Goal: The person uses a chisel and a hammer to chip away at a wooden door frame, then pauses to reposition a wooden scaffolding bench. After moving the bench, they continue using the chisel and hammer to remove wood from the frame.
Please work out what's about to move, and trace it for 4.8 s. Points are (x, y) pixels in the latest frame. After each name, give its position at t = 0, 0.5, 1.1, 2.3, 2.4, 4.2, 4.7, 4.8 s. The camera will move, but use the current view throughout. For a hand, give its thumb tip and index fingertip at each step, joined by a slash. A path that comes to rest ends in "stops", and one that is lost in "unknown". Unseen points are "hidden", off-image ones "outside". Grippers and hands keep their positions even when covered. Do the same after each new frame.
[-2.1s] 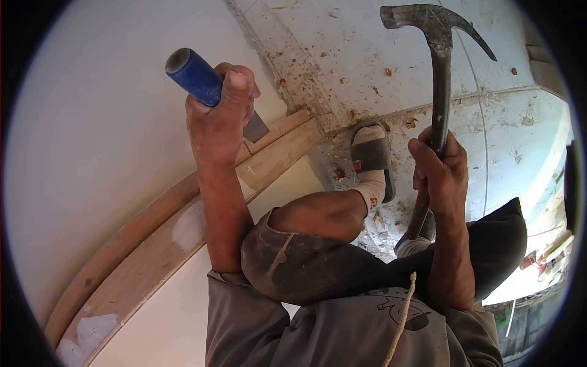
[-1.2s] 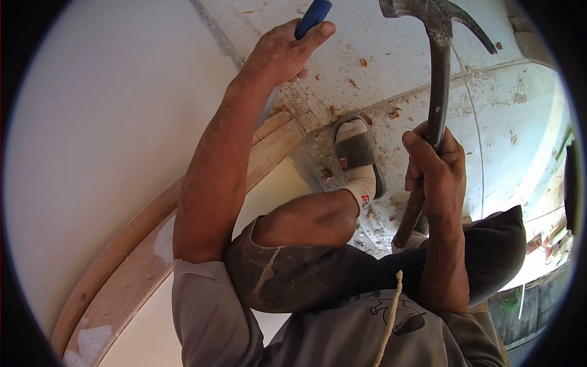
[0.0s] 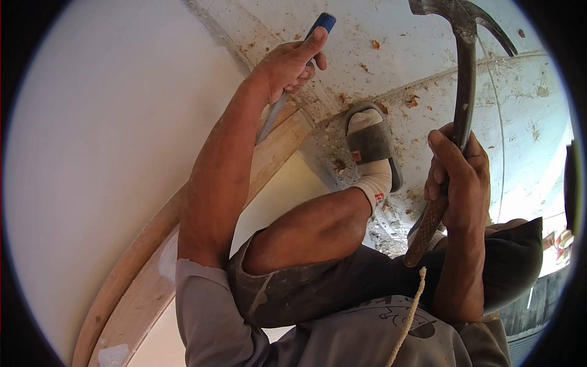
left hand: (323, 31)/(318, 68) (320, 32)/(315, 67) (325, 34)/(317, 70) (332, 38)/(319, 74) stops

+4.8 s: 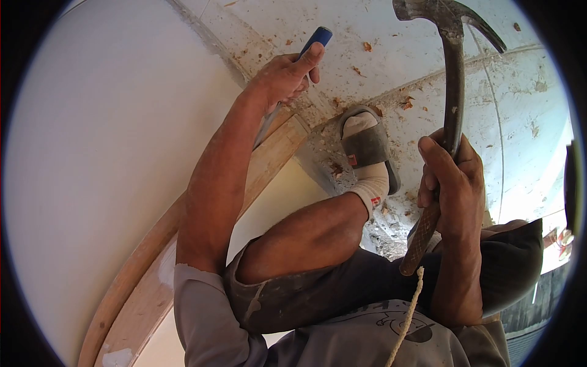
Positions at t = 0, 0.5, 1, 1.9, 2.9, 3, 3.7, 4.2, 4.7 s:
blue-handled chisel: (291, 85) (291, 85) (292, 85) (291, 85) (288, 87) (280, 86) (299, 92) stops
claw hammer: (453, 119) (453, 119) (453, 119) (453, 119) (429, 105) (422, 108) (467, 95) (483, 108) (495, 101)
left hand: (319, 45)/(310, 81) (322, 47)/(310, 81) (322, 47)/(311, 82) (322, 47)/(311, 81) (313, 51)/(303, 85) (307, 47)/(299, 83) (328, 63)/(314, 97) (334, 68)/(317, 100) (337, 69)/(316, 101)
right hand: (425, 142)/(428, 147) (425, 142)/(427, 147) (426, 141)/(428, 147) (428, 139)/(427, 150) (419, 96)/(426, 123) (412, 109)/(424, 135) (447, 84)/(447, 111) (455, 110)/(451, 132) (475, 99)/(474, 127)

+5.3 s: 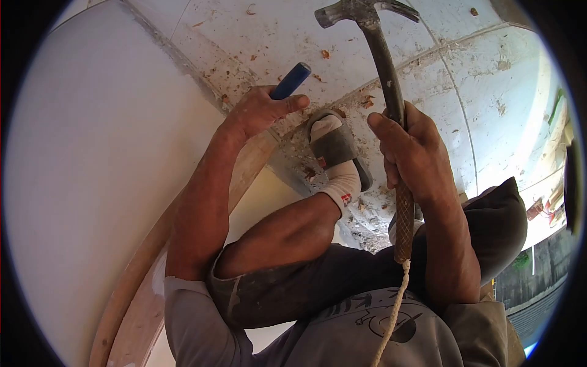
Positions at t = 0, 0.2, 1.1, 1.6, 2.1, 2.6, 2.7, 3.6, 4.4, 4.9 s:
blue-handled chisel: (266, 106) (258, 106) (255, 116) (269, 112) (264, 109) (263, 109) (263, 107) (206, 107) (218, 108) (227, 110)
claw hammer: (395, 108) (410, 98) (452, 105) (468, 97) (476, 86) (432, 111) (427, 111) (403, 106) (407, 107) (411, 107)
left hand: (310, 98)/(283, 115) (298, 99)/(275, 113) (295, 107)/(269, 120) (306, 108)/(282, 117) (299, 102)/(279, 115) (303, 105)/(280, 118) (308, 101)/(283, 114) (240, 74)/(225, 110) (256, 80)/(233, 116) (267, 87)/(243, 120)
right hand: (379, 114)/(388, 132) (388, 111)/(398, 129) (417, 127)/(424, 140) (438, 97)/(439, 116) (442, 80)/(444, 102) (409, 120)/(414, 131) (405, 118)/(411, 131) (382, 124)/(390, 137) (386, 126)/(392, 139) (390, 132)/(396, 143)

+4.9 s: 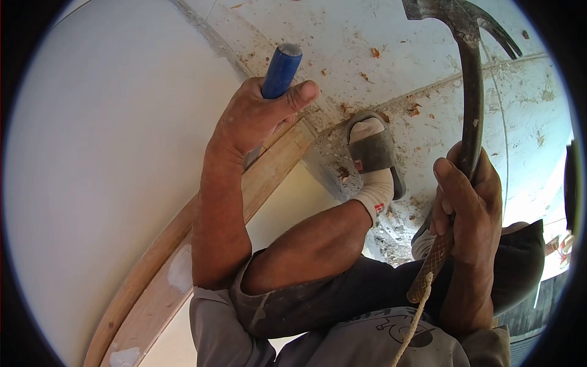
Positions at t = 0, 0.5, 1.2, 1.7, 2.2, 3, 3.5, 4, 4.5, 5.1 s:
blue-handled chisel: (269, 106) (283, 115) (293, 122) (292, 117) (310, 116) (306, 114) (181, 144) (220, 140) (224, 140) (243, 143)
claw hammer: (471, 138) (485, 150) (499, 167) (467, 175) (567, 220) (460, 184) (486, 175) (486, 174) (483, 174) (492, 174)
left hand: (319, 86)/(286, 117) (344, 108)/(301, 126) (349, 125)/(298, 136) (341, 116)/(298, 129) (355, 121)/(322, 128) (345, 112)/(316, 122) (212, 95)/(205, 143) (262, 106)/(242, 141) (268, 111)/(250, 140) (296, 123)/(265, 149)
right hand: (446, 161)/(449, 172) (450, 187)/(453, 195) (463, 200)/(465, 208) (436, 209)/(442, 213) (556, 209)/(537, 201) (437, 207)/(443, 217) (463, 184)/(463, 195) (458, 191)/(457, 196) (455, 193)/(453, 196) (461, 199)/(457, 203)

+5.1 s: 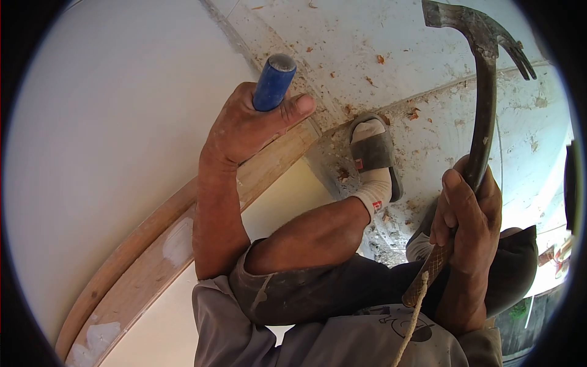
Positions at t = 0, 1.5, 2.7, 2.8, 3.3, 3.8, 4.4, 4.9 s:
blue-handled chisel: (262, 112) (302, 117) (301, 109) (301, 109) (321, 114) (321, 114) (314, 114) (331, 116)
claw hammer: (480, 147) (437, 177) (456, 180) (483, 168) (488, 155) (509, 169) (469, 160) (455, 149)
left hand: (311, 98)/(280, 121) (345, 120)/(312, 125) (334, 113)/(309, 115) (342, 108)/(318, 108) (349, 108)/(343, 104) (346, 109)/(342, 104) (350, 103)/(340, 99) (380, 113)/(375, 104)
right hand: (454, 169)/(451, 177) (424, 208)/(434, 208) (434, 203)/(439, 210) (456, 185)/(459, 197) (467, 166)/(463, 172) (487, 171)/(478, 178) (455, 159)/(454, 171) (442, 154)/(440, 163)

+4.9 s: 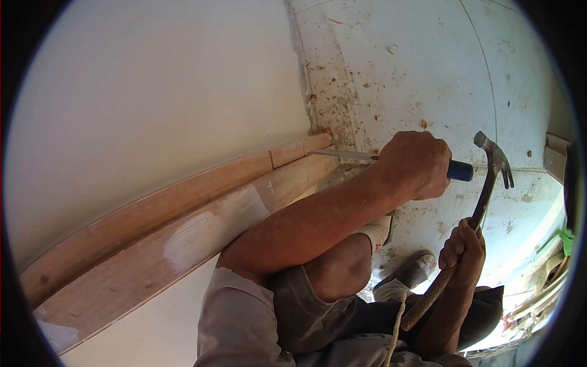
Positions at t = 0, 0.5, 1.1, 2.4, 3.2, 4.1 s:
blue-handled chisel: (394, 161) (380, 162) (372, 148) (380, 144) (371, 132) (351, 75)
claw hammer: (476, 220) (477, 221) (482, 223) (518, 250) (488, 235) (482, 234)
left hand: (440, 178)/(433, 168) (422, 169)/(413, 162) (421, 154)/(401, 147) (407, 153)/(395, 147) (411, 145)/(386, 134) (393, 50)/(361, 53)
right hand: (466, 222)/(463, 227) (466, 224)/(463, 232) (471, 224)/(466, 231) (503, 246)/(496, 251) (477, 236)/(472, 241) (474, 229)/(470, 234)

